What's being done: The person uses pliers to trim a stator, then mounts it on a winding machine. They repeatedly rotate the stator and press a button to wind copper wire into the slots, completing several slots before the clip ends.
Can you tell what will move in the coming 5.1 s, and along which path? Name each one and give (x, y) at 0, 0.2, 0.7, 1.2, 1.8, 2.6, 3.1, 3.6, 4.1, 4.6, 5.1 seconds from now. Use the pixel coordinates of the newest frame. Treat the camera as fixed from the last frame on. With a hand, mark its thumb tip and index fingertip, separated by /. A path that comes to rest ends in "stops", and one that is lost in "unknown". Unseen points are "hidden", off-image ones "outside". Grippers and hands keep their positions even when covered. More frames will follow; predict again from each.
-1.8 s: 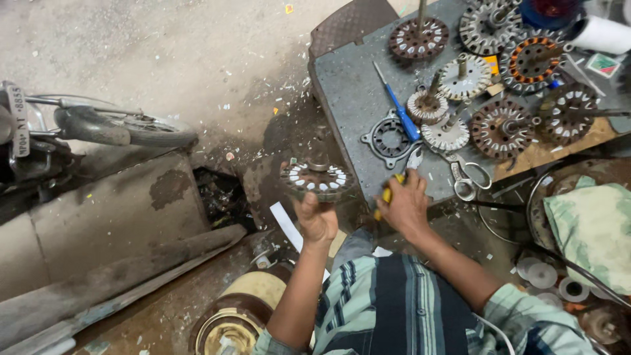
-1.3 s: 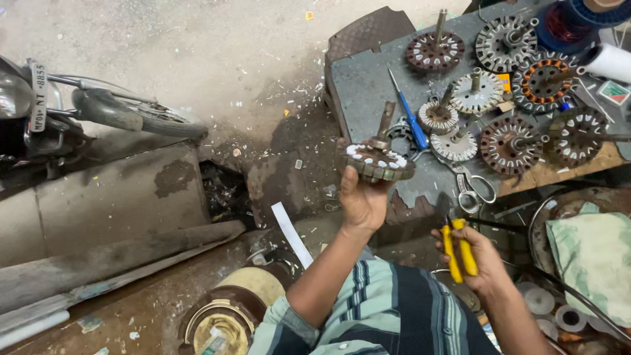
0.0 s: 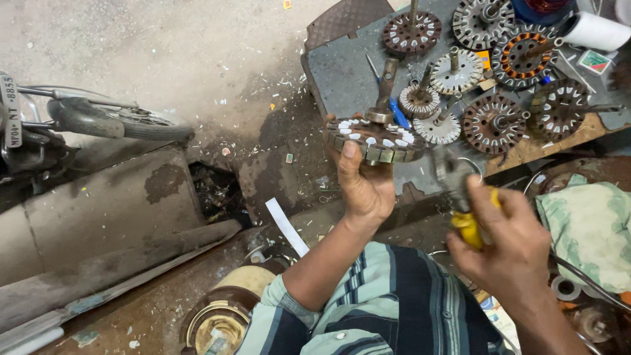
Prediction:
stator with white slot insulation and steel shaft: (377, 137) (378, 138) (368, 138) (310, 162) (335, 165) outside outside outside outside outside outside
yellow-handled pliers: (465, 202) (433, 194) (417, 193) (384, 172) (399, 158) stops
blue screwdriver: (393, 106) (393, 106) (393, 106) (393, 106) (395, 137) outside outside outside outside outside outside
left hand: (352, 149)/(334, 117) (351, 150)/(337, 115) (345, 153)/(331, 119) (279, 174)/(276, 145) (300, 169)/(327, 140) outside outside outside outside outside outside
right hand: (451, 229)/(470, 173) (428, 217)/(453, 164) (417, 226)/(430, 170) (391, 179)/(390, 162) (387, 162)/(397, 155) outside outside outside outside outside outside

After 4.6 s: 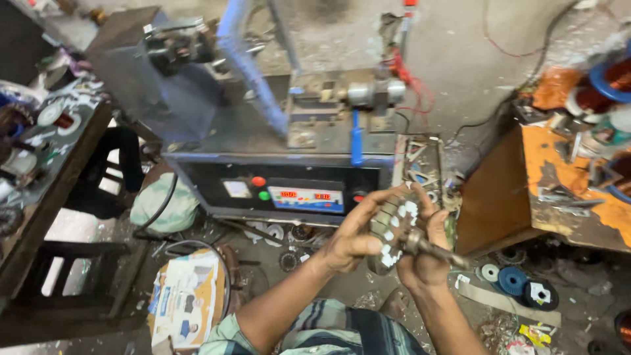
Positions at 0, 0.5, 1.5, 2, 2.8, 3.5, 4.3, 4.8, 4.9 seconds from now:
stator with white slot insulation and steel shaft: (394, 233) (452, 228) (345, 135) (368, 124) (362, 66) (332, 66) stops
winding machine's rotating metal arm with counterweight: (182, 47) (182, 47) (182, 47) (182, 47) (192, 44) (198, 59) (191, 51) stops
left hand: (374, 244)/(397, 194) (445, 267)/(462, 192) (291, 125)/(319, 109) (317, 125)/(337, 106) (163, 24)/(153, 8) (200, 76)/(192, 63) (191, 63)/(172, 51) (306, 64)/(299, 54) (309, 73)/(310, 66)
right hand: (449, 215)/(411, 186) (470, 206)/(450, 186) (407, 111)/(384, 101) (411, 114)/(375, 99) (378, 24)/(356, 30) (337, 28)/(326, 35) (351, 33)/(332, 40) (346, 31)/(331, 35) (344, 31)/(330, 36)

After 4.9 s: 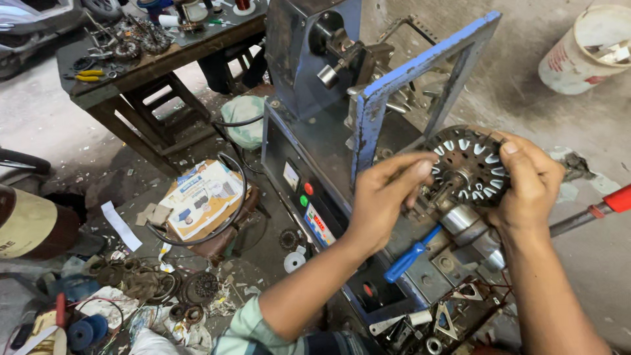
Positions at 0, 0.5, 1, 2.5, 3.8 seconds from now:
stator with white slot insulation and steel shaft: (466, 169) (458, 151) (452, 154) (455, 155) (442, 145)
left hand: (429, 164)/(438, 155) (401, 208)/(413, 191) (407, 221)/(421, 202) (438, 212)/(436, 216) (414, 191)/(409, 185)
right hand: (509, 150)/(491, 139) (493, 123)/(483, 116) (499, 143)/(482, 136) (501, 146)/(491, 139) (472, 123)/(470, 118)

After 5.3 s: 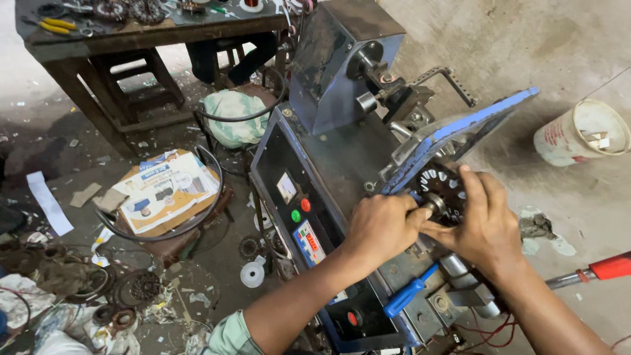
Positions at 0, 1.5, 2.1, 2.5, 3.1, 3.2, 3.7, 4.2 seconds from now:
stator with white slot insulation and steel shaft: (443, 194) (484, 205) (473, 190) (479, 188) (474, 187) (474, 188) (470, 189) (472, 182)
left hand: (429, 210)/(413, 214) (442, 163)/(468, 174) (423, 175)/(451, 173) (446, 178)/(460, 173) (421, 182)/(430, 199) (423, 186)/(434, 196) (424, 183)/(441, 176) (422, 178)/(443, 173)
right hand: (420, 216)/(469, 166) (465, 232)/(538, 177) (441, 208)/(515, 152) (445, 209)/(518, 154) (439, 203)/(509, 148) (440, 205)/(512, 149) (437, 211)/(501, 155) (439, 203)/(516, 139)

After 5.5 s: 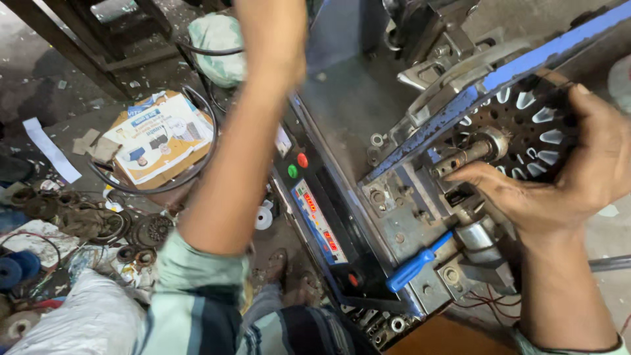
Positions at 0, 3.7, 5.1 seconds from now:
winding machine's rotating metal arm with counterweight: (406, 20) outside outside
left hand: outside (309, 185)/(302, 160) (306, 171)/(306, 167)

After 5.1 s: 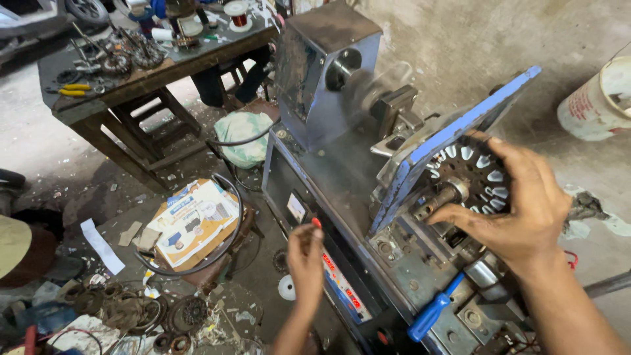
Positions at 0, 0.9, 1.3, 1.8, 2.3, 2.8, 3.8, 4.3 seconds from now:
stator with white slot insulation and steel shaft: (465, 179) (472, 181) (478, 186) (490, 182) (495, 179) (502, 172) (493, 185) (499, 186)
left hand: (322, 234)/(322, 229) (431, 177)/(473, 166) (433, 181)/(476, 174) (444, 191)/(473, 190) (452, 177)/(473, 176) (457, 175)/(474, 172) (447, 178)/(472, 172) (447, 184)/(474, 180)
right hand: (428, 209)/(495, 143) (435, 207)/(499, 145) (437, 207)/(506, 147) (455, 212)/(514, 156) (457, 211)/(519, 146) (478, 209)/(479, 159) (443, 212)/(518, 148) (452, 221)/(529, 151)

